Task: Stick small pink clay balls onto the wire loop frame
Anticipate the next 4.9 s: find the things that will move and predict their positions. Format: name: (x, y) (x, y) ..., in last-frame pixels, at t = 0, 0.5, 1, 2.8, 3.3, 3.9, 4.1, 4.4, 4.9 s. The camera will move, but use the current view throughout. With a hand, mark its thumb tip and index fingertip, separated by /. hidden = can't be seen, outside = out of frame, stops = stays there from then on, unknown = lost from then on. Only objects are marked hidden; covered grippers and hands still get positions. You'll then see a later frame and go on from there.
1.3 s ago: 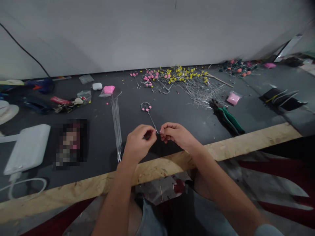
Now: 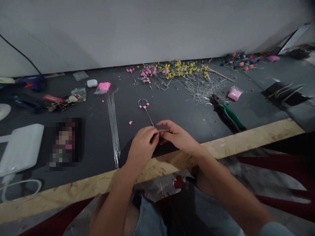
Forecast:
wire loop frame with pink clay balls: (146, 111) (146, 111) (143, 105) stops
left hand: (157, 135)/(160, 134) (143, 131)/(142, 129) (143, 136)/(143, 135) (161, 132)/(159, 108) (151, 133)/(164, 111) (146, 126)/(160, 122) (140, 128)/(152, 125) (136, 128)/(153, 123) (130, 127)/(146, 117)
right hand: (160, 133)/(157, 126) (159, 132)/(156, 128) (152, 121)/(153, 121) unknown

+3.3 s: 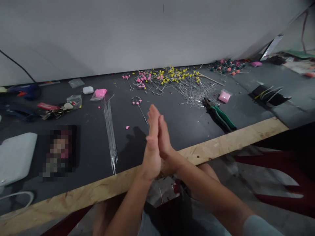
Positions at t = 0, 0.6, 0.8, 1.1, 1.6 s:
left hand: (147, 137)/(158, 115) (143, 131)/(156, 125) (137, 133)/(149, 129) (133, 133)/(149, 127) (127, 132)/(142, 122)
right hand: (159, 117)/(152, 106) (155, 113)/(151, 103) (159, 120)/(161, 108) (149, 141)/(154, 123) (145, 146)/(144, 135)

